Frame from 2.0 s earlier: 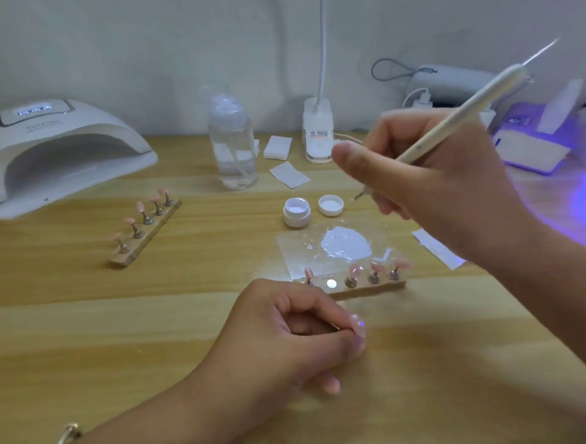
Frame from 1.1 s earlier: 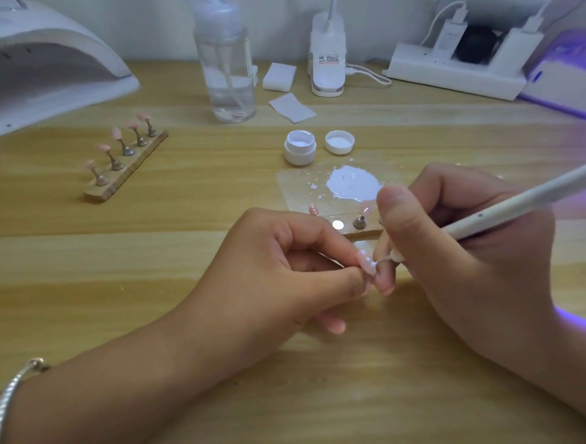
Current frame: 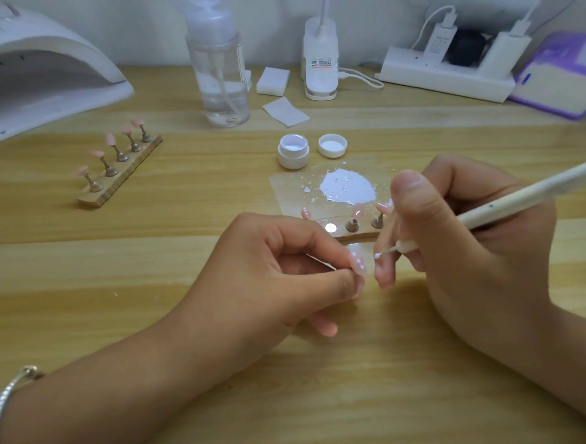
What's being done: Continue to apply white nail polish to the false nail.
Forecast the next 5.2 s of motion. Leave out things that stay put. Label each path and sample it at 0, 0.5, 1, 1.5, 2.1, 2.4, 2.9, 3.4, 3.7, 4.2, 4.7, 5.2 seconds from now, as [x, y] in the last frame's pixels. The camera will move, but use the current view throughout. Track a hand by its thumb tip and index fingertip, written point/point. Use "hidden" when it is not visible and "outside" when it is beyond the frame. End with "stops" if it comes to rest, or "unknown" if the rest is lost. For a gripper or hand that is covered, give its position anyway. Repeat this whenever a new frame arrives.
white dotting pen: [504, 207] [565, 178] [553, 186] [543, 186] [549, 182] [538, 181] [536, 186] [565, 167] [546, 165] [498, 129] [442, 148] [422, 158]
pink false nail on metal stand: [357, 266] [361, 259] [291, 140] [337, 215] stops
pink false nail on metal stand: [353, 221] [353, 221] [353, 221] [353, 221] [353, 221] [357, 217] [364, 217] [366, 208] [306, 147] [311, 153] [312, 158] [316, 159]
left hand: [367, 289]/[367, 281] [373, 281]/[370, 267] [311, 160]/[307, 133] [351, 229]/[352, 219] [365, 233]/[358, 197] [370, 221]/[362, 211] [380, 207]/[362, 220] [380, 195]/[365, 204] [349, 144]/[327, 154] [322, 152]/[328, 147] [329, 155]/[331, 152] [329, 152]/[340, 148]
right hand: [396, 175]/[418, 232] [432, 133]/[454, 200] [431, 146]/[430, 206] [421, 153]/[425, 210] [429, 146]/[431, 207] [427, 147]/[433, 206] [422, 151]/[430, 206] [485, 111]/[451, 176] [514, 107]/[435, 158] [532, 66]/[426, 129] [461, 103]/[400, 153] [437, 109]/[389, 162]

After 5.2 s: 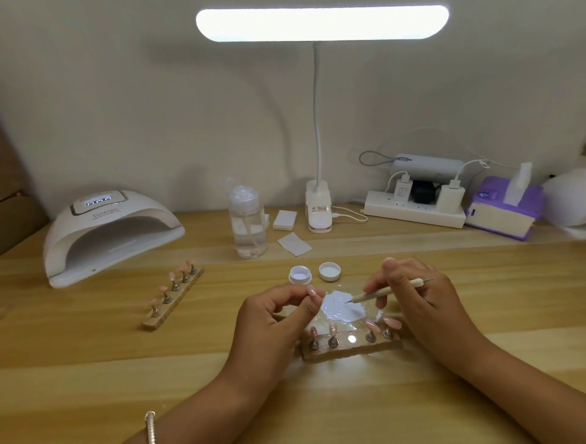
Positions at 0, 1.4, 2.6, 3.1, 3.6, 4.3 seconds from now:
white dotting pen: [386, 291] [388, 291] [410, 364] [410, 370] [407, 366] [407, 365]
pink false nail on metal stand: [313, 294] [314, 296] [338, 309] stops
left hand: [319, 294]/[328, 288] [319, 297]/[326, 290] [341, 309]/[350, 304] [334, 307]/[349, 300] stops
right hand: [387, 261]/[366, 292] [387, 263]/[368, 293] [353, 327]/[362, 311] [350, 324]/[360, 313] [332, 333]/[342, 351] [346, 326]/[354, 318]

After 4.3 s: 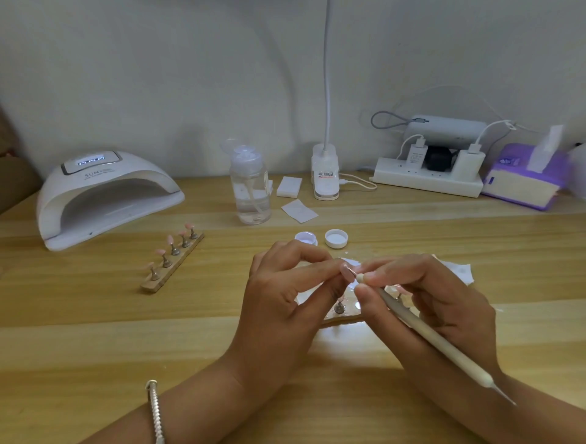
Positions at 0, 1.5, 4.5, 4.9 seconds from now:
white dotting pen: [424, 330] [440, 240] hidden [436, 310]
right hand: [357, 289]/[367, 280] [409, 217]/[390, 226] unknown

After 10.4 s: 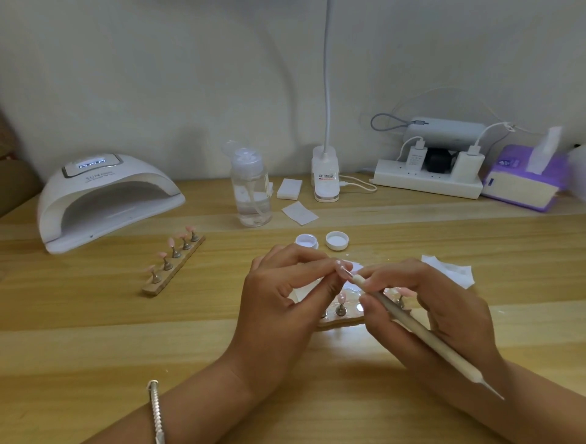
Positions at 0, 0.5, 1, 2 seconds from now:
white dotting pen: hidden [434, 294] [405, 268] [405, 269]
pink false nail on metal stand: [342, 270] [338, 269] [331, 262] [330, 262]
left hand: [347, 271]/[357, 254] [343, 269]/[350, 255] [340, 262]/[348, 251] [338, 263]/[347, 254]

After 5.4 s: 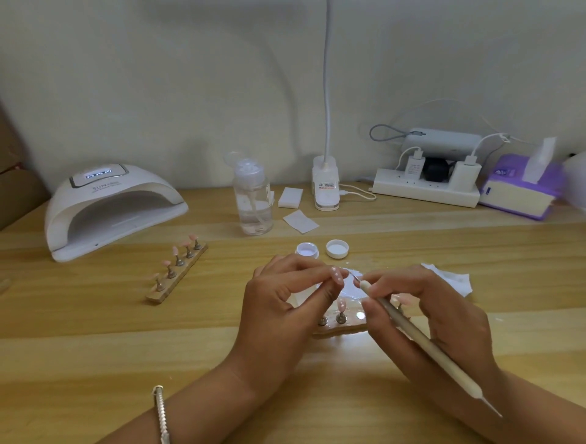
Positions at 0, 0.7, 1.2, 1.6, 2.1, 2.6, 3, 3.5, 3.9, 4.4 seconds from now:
white dotting pen: [421, 340] [407, 253] [398, 260] [400, 260] [402, 258] [443, 328] [432, 329] [428, 327] [432, 327] [459, 283]
left hand: [345, 275]/[352, 265] [339, 276]/[346, 271] [338, 281]/[344, 269] [345, 277]/[345, 275] [344, 278]/[346, 272] [346, 281]/[354, 273] [346, 280]/[352, 254] [344, 281]/[354, 268] [346, 281]/[354, 268] [354, 285]/[354, 278]
right hand: [356, 274]/[345, 299] [380, 251]/[377, 249] [374, 262]/[373, 274] [375, 261]/[374, 274] [376, 257]/[374, 267] [365, 296]/[382, 291] [358, 307]/[357, 298] [355, 292]/[368, 294] [365, 296]/[374, 292] [393, 250]/[407, 255]

